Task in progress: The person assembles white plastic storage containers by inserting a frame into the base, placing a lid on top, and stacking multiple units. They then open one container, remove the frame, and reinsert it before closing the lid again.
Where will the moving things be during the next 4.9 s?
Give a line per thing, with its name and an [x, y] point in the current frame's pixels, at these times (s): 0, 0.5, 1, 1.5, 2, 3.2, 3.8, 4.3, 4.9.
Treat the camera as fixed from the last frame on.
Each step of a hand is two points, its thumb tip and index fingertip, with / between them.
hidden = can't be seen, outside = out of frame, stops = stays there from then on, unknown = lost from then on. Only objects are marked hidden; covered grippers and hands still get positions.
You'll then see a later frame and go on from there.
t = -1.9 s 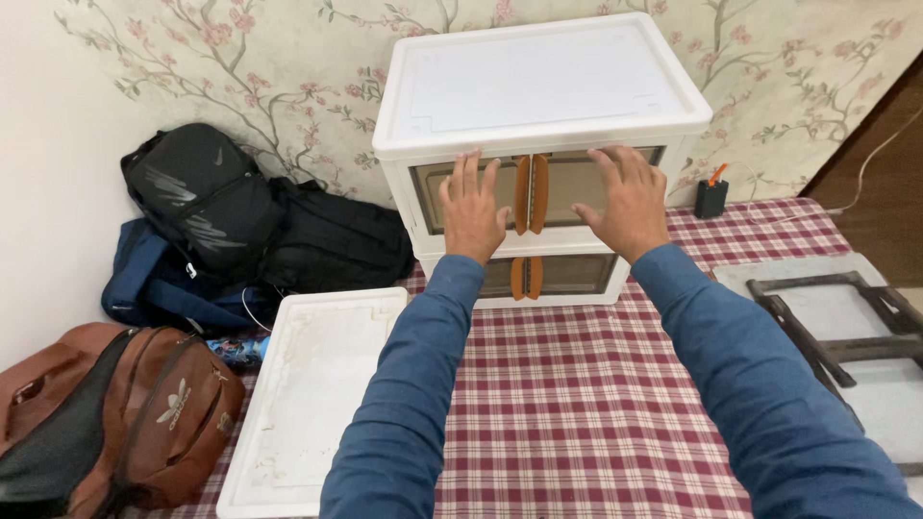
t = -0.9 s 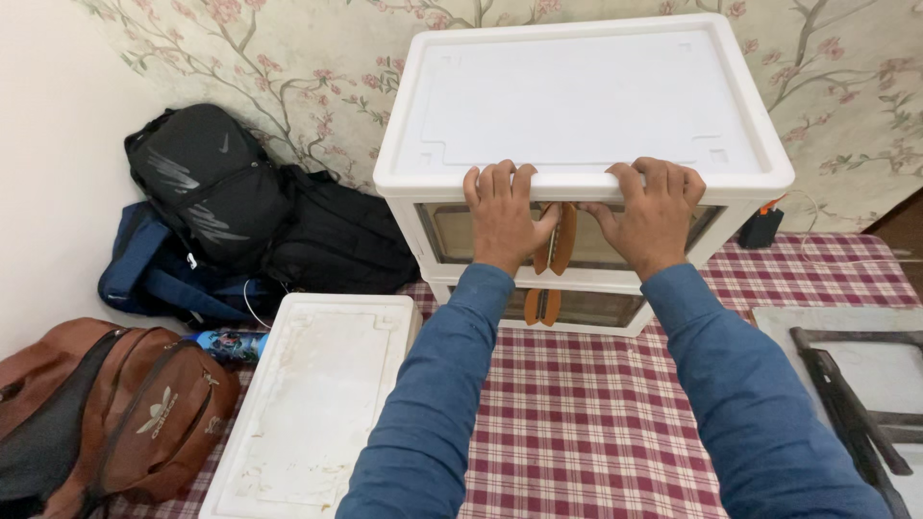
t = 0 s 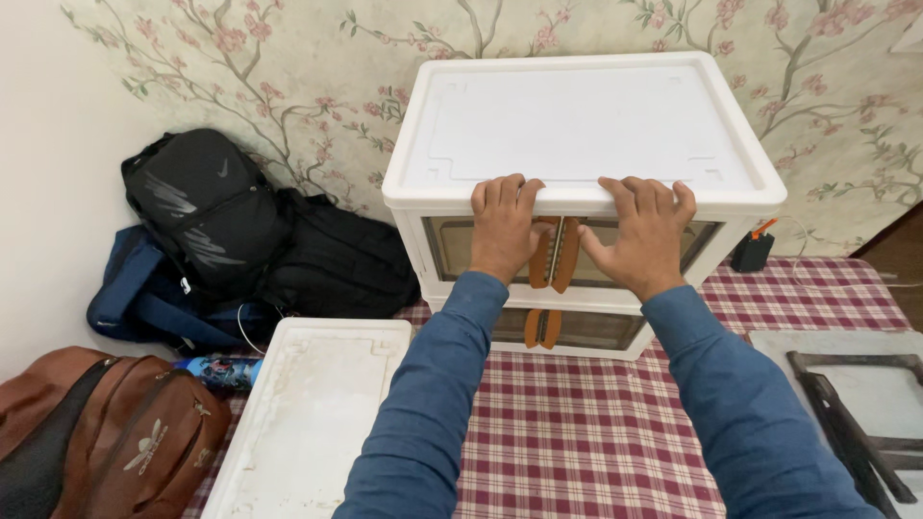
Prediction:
white storage box with brown doors: [568, 231] [566, 230] [566, 214] [575, 229] [571, 282] [602, 487] outside outside outside
clean white plastic lid: [580, 130] [576, 128] [574, 114] [580, 118] [581, 177] [635, 374] outside outside outside
left hand: [549, 229]/[539, 185] [547, 226]/[537, 184] [542, 203]/[536, 172] [549, 194]/[539, 155] [543, 266]/[536, 237] [520, 444]/[543, 425] outside outside outside
right hand: [582, 230]/[605, 183] [581, 227]/[606, 186] [588, 208]/[605, 171] [600, 195]/[619, 154] [598, 273]/[617, 236] [652, 493]/[663, 458] outside outside outside

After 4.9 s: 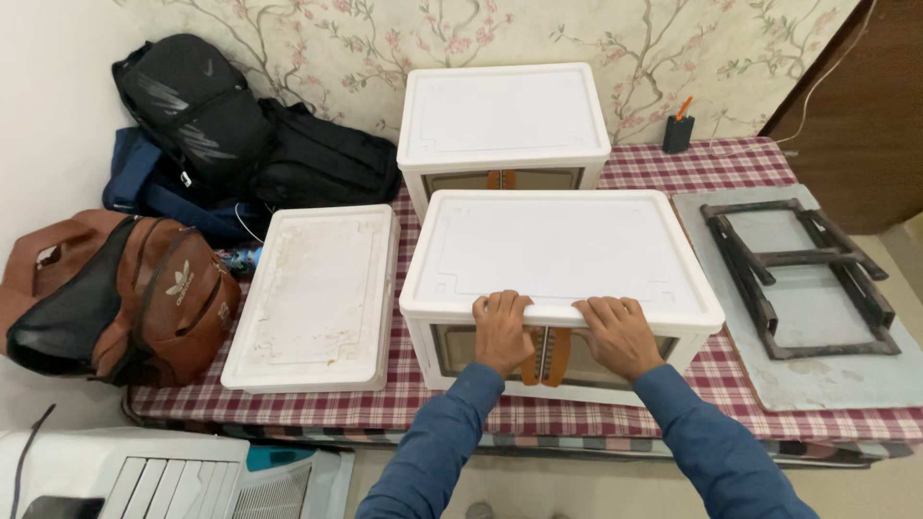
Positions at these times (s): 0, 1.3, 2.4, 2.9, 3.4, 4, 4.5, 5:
white storage box with brown doors: [554, 317] [534, 323] [537, 315] [534, 313] [534, 310] [527, 311] [529, 314] [535, 316]
clean white plastic lid: [557, 254] [536, 284] [538, 276] [533, 276] [532, 274] [528, 276] [528, 278] [540, 278]
left hand: [531, 331]/[528, 308] [512, 372]/[510, 351] [514, 352]/[509, 339] [517, 349]/[507, 334] [513, 348]/[505, 334] [515, 358]/[506, 338] [513, 345]/[505, 327] [519, 346]/[506, 328]
right hand: [578, 337]/[582, 310] [576, 360]/[562, 345] [552, 361]/[557, 343] [552, 355]/[556, 336] [549, 355]/[555, 335] [553, 359]/[558, 337] [593, 351]/[600, 320] [709, 321]/[692, 321]

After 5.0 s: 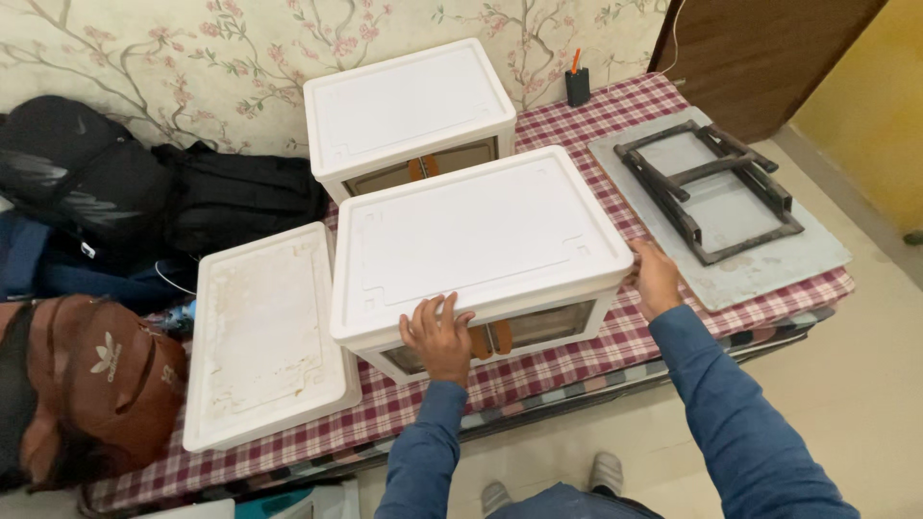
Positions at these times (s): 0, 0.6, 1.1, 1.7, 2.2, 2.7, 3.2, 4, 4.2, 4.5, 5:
white storage box with brown doors: [482, 280] [498, 267] stops
clean white plastic lid: [476, 241] [473, 239] [473, 236] [471, 235] [482, 222] [479, 212] [491, 180] [690, 174] [712, 180] [719, 193] [703, 216]
left hand: [470, 311]/[454, 296] [561, 307]/[540, 304] [594, 264]/[575, 262] [591, 261]/[569, 263] [590, 258]/[559, 260] [599, 261]/[564, 265] [594, 263]/[558, 255] [671, 291]/[630, 264] [678, 297]/[632, 275] [685, 318]/[654, 298] [679, 326]/[664, 312]
right hand: [637, 243]/[623, 247] [616, 240]/[600, 254] [610, 229]/[594, 241] [583, 187]/[576, 201] [583, 170]/[572, 173] [593, 176]/[577, 177] [624, 179]/[601, 188] [789, 262]/[772, 249] [792, 266]/[782, 252] [774, 272]/[776, 255] [745, 292]/[743, 285]

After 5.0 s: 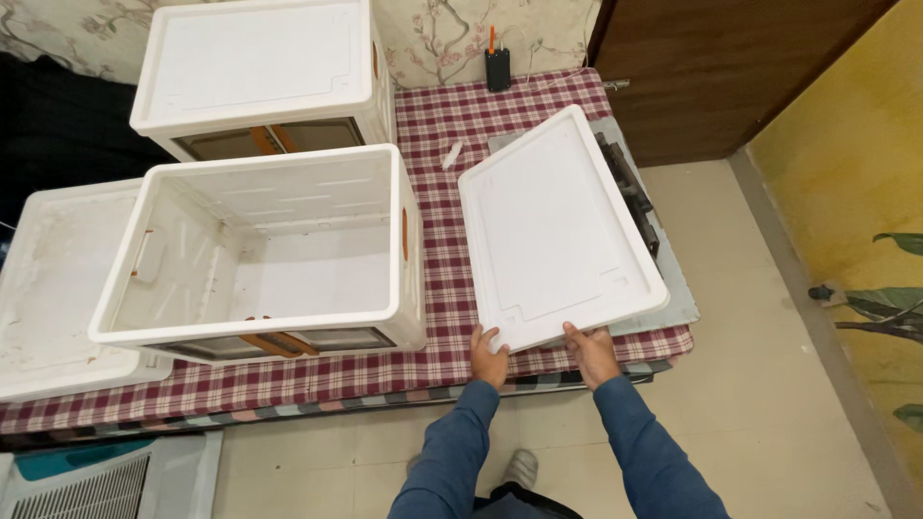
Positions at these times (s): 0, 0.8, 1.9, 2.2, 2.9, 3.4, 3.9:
white storage box with brown doors: [271, 257] [271, 257] [245, 266] [242, 265] [251, 262] [255, 252] [254, 253]
clean white plastic lid: [555, 234] [527, 229] [538, 234] stops
white rectangular plastic rim frame: [257, 241] [257, 241] [231, 244] [228, 244] [239, 242] stops
left hand: [508, 345]/[500, 328] [480, 333]/[472, 314] [352, 326]/[333, 305] [356, 320]/[329, 309] [329, 307]/[324, 310] [327, 288]/[329, 285] [364, 294]/[357, 296]
right hand: [566, 325]/[572, 315] [549, 287]/[560, 275] [357, 322]/[357, 308] [355, 320]/[357, 307] [376, 261]/[394, 230] stops

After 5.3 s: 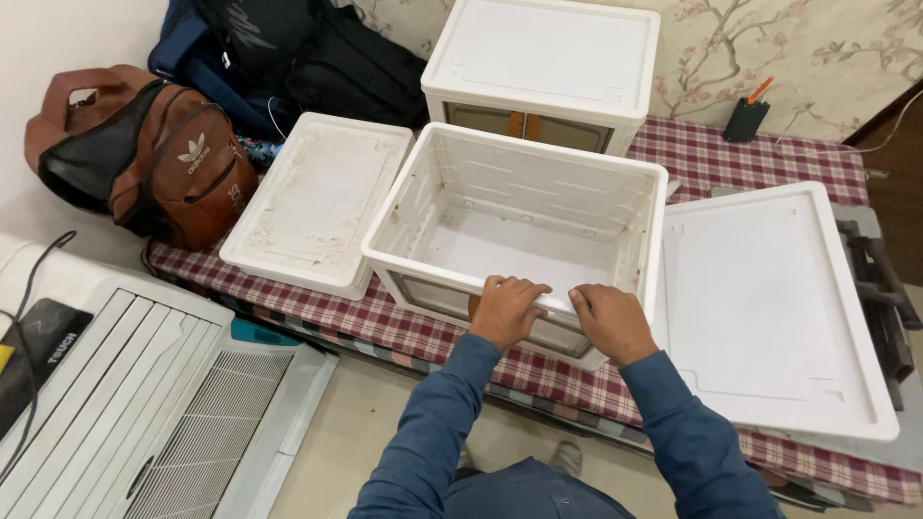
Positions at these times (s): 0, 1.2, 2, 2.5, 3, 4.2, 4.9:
white storage box with brown doors: [519, 242] [530, 239] [552, 234] [522, 237] [509, 234] [544, 237] [540, 230]
white rectangular plastic rim frame: [521, 219] [514, 221] [537, 214] [500, 214] [485, 206] [529, 220] [524, 208]
left hand: [543, 312]/[548, 291] [368, 255]/[361, 240] [368, 220]/[372, 227] [377, 230]/[376, 226] [374, 226]/[378, 215] [413, 170]/[407, 162] [414, 158]/[409, 145]
right hand: [568, 295]/[574, 301] [397, 274]/[403, 258] [373, 251]/[382, 248] [363, 256]/[371, 247] [348, 247]/[362, 238] [466, 134]/[470, 121] [482, 128]/[485, 108]

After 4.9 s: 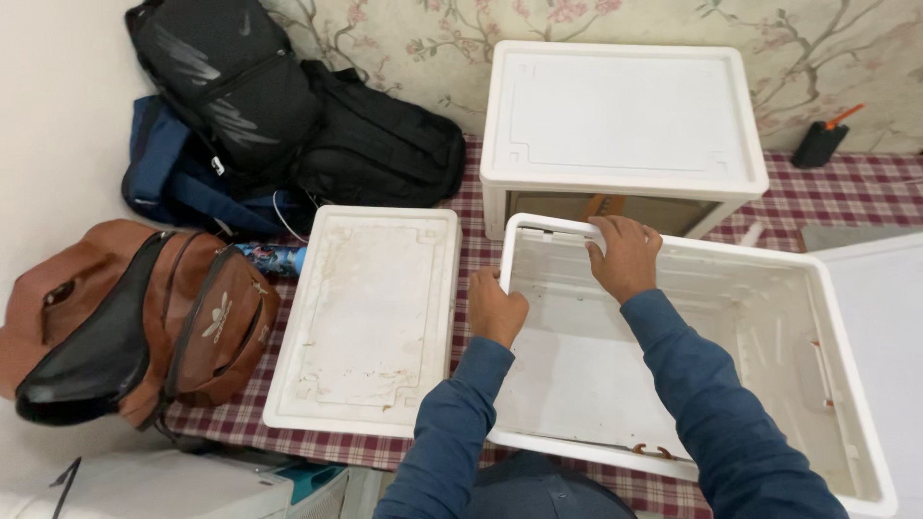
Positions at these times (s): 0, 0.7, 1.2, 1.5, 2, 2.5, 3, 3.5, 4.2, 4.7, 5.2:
white storage box with brown doors: [681, 360] [663, 371] [638, 370] [631, 369] [636, 364] stops
white rectangular plastic rim frame: [685, 360] [672, 370] [648, 369] [645, 368] [656, 364] [667, 419] [682, 487] [892, 485] outside outside outside
left hand: [511, 294]/[497, 275] [605, 287]/[609, 259] [665, 269]/[677, 242] [668, 263]/[674, 245] [670, 256]/[679, 242] [687, 294]/[699, 281] [781, 467]/[821, 445] outside outside outside outside
right hand: [589, 244]/[592, 221] [738, 307]/[762, 280] [801, 285]/[823, 278] [801, 280]/[818, 277] [818, 268]/[833, 265] [852, 331]/[842, 341] outside/[922, 516] outside outside outside outside

